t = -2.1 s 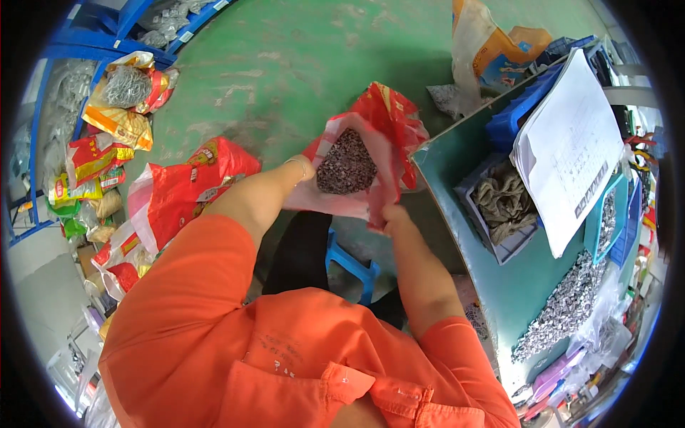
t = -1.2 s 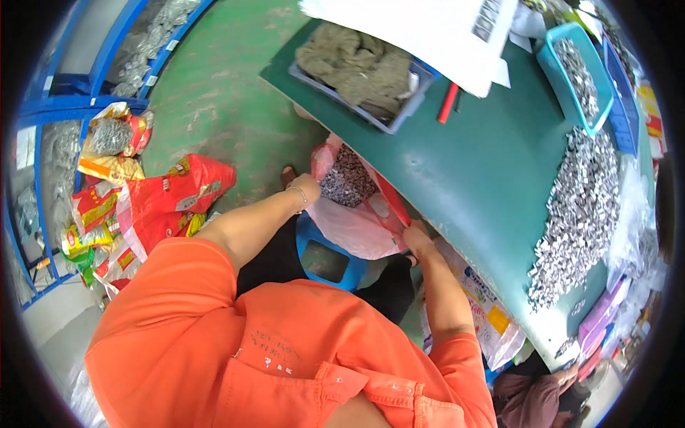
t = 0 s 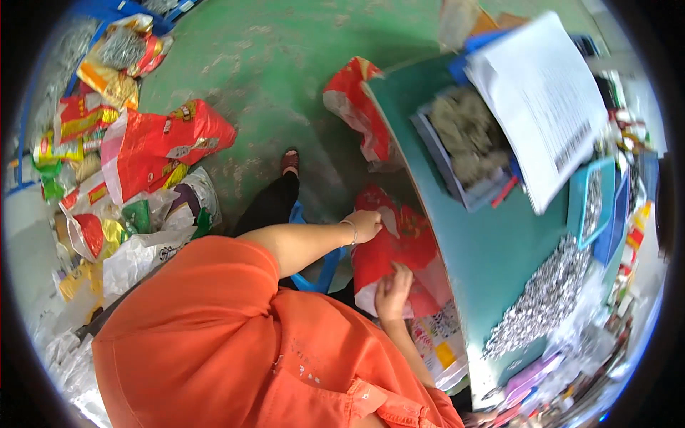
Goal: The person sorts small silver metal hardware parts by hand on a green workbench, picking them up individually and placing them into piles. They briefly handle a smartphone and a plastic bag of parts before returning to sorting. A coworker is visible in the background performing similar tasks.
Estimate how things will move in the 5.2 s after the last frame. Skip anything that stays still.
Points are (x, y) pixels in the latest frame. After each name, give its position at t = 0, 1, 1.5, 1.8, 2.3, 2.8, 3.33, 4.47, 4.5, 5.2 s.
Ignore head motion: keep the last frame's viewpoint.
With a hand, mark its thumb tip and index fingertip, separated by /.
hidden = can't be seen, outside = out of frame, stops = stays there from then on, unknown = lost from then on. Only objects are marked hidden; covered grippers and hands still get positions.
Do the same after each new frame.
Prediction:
red woven sack of metal parts: (359, 107) (359, 107) (362, 91) (361, 104) (359, 104) (350, 97) (349, 89) (345, 111) (343, 112) (356, 120)
left hand: (378, 226)/(375, 226) (342, 161)/(339, 152) (358, 138)/(338, 115) (363, 127)/(356, 132) (330, 95)/(327, 92) (315, 72)/(314, 67) (320, 45)/(328, 39) (303, 134)/(303, 132) (303, 136)/(304, 134) (332, 173)/(335, 177)
right hand: (387, 277)/(397, 261) (386, 133)/(403, 133) (351, 96)/(350, 96) (398, 145)/(404, 144) (359, 121)/(366, 119) (370, 129)/(368, 137) (372, 137)/(370, 141) (348, 159)/(347, 149) (345, 159)/(344, 149) (383, 163)/(378, 160)

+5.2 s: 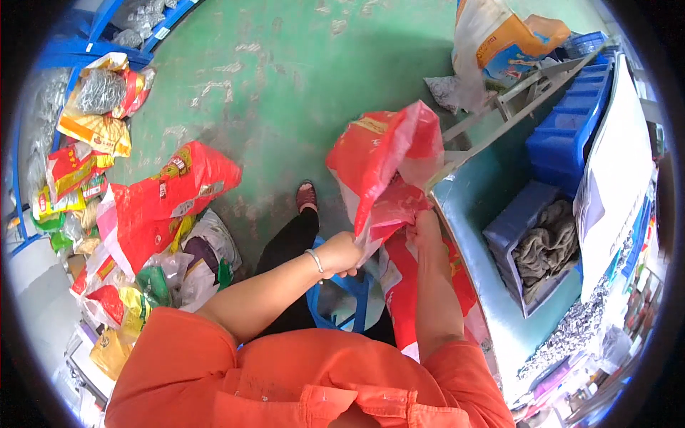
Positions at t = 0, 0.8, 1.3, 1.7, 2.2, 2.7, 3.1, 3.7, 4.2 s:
red woven sack of metal parts: (387, 171) (408, 242) stops
blue plastic stool: (339, 300) (339, 300) (334, 291) (315, 275) hidden hidden hidden hidden hidden
left hand: (366, 240)/(369, 240) (356, 188)/(343, 159) (509, 334)/(524, 333) (514, 314)/(521, 312) (499, 313)/(508, 313) (497, 310)/(504, 313) (507, 309)/(513, 310) (523, 302)/(528, 299) (526, 305)/(530, 302)
right hand: (414, 204)/(408, 202) (388, 297)/(384, 286) (361, 337)/(357, 333) (343, 319)/(338, 315) (363, 315)/(357, 311) (376, 321)/(371, 316) (423, 314)/(420, 306) (523, 367)/(530, 367) (541, 335)/(548, 339)

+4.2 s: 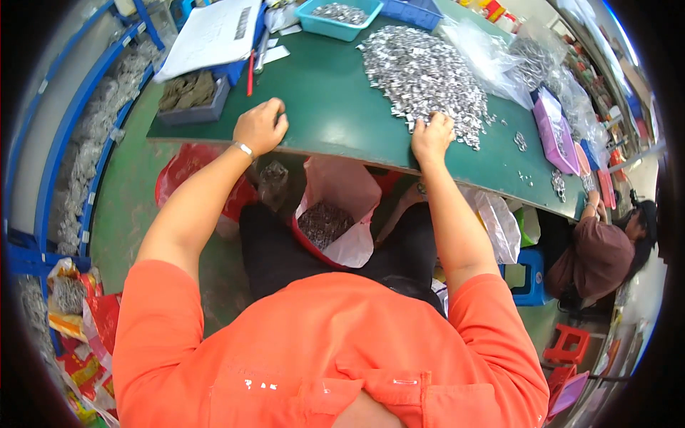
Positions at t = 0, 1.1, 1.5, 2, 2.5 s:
red woven sack of metal parts: (334, 214) (334, 214) (332, 222) (330, 232) (349, 234)
left hand: (283, 114)/(280, 110) (269, 123)/(266, 121) (300, 228)/(300, 228) (307, 247)/(310, 247) (333, 229)/(333, 230)
right hand: (419, 121)/(434, 114) (459, 149)/(460, 136) (357, 199)/(371, 185) (373, 241)/(370, 239) (387, 247)/(389, 251)

